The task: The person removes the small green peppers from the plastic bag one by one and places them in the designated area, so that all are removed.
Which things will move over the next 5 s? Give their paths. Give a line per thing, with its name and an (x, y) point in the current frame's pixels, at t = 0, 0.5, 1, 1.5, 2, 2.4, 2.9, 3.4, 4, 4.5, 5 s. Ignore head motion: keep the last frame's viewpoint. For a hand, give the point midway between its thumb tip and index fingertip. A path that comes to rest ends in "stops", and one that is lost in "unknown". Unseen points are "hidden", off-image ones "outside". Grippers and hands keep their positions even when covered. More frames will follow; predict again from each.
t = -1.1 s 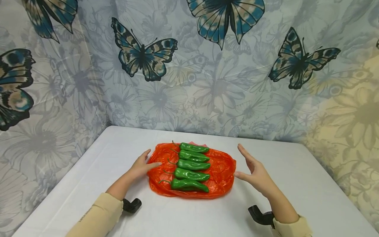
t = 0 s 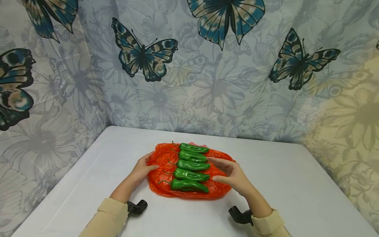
green pepper: (188, 186) (188, 186) (188, 186) (188, 186) (188, 186) (188, 186) (188, 185) (189, 185) (193, 179) (210, 165) (227, 158)
right hand: (216, 169) (205, 175) (202, 180) (202, 184) (201, 187) (200, 188) (200, 188) (201, 187) (205, 180) (223, 167) (240, 159)

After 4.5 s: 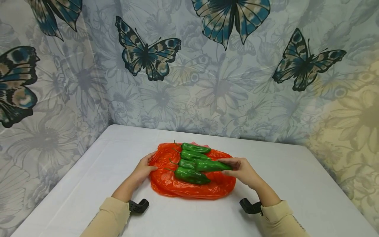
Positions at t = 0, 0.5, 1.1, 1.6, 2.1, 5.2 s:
green pepper: (212, 166) (229, 158) (241, 151) (250, 147) (254, 146) (254, 157)
right hand: (225, 167) (242, 160) (254, 152) (263, 149) (265, 148) (265, 157)

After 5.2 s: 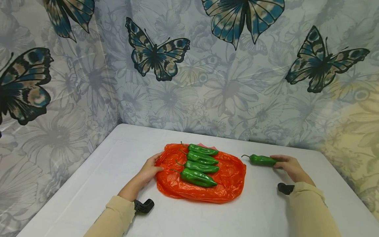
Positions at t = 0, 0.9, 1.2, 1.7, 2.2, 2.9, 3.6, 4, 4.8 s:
right hand: (276, 161) (279, 162) (280, 163) (278, 164) (279, 163) (285, 148) (283, 137) (273, 138) (251, 144)

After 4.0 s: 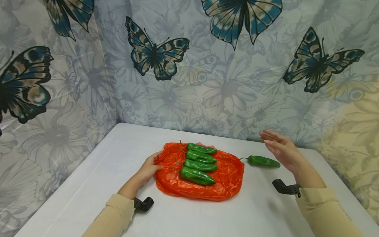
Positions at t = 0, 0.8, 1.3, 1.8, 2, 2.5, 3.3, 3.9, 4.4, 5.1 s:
right hand: (271, 137) (249, 143) (238, 149) (225, 159) (222, 162) (218, 165) (213, 169) (208, 171) (206, 171) (204, 175)

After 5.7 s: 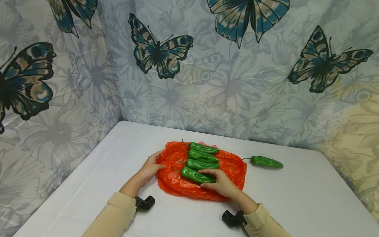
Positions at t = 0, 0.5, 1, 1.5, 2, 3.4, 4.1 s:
green pepper: (198, 176) (198, 176) (198, 176) (197, 175) (197, 175) (198, 172) (204, 169)
right hand: (205, 179) (204, 179) (204, 180) (204, 178) (203, 179) (205, 175) (212, 173)

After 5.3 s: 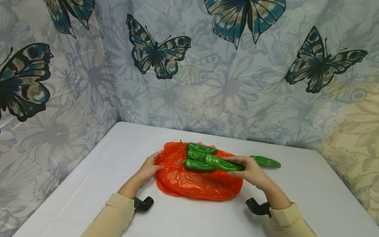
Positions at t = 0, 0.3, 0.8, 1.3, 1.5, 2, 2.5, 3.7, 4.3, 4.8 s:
green pepper: (223, 164) (229, 165) (239, 162) (246, 161) (249, 161) (257, 159) (265, 160) (273, 166) (273, 170) (272, 173)
right hand: (231, 167) (237, 167) (247, 165) (254, 164) (258, 164) (266, 162) (274, 161) (283, 167) (282, 172) (281, 175)

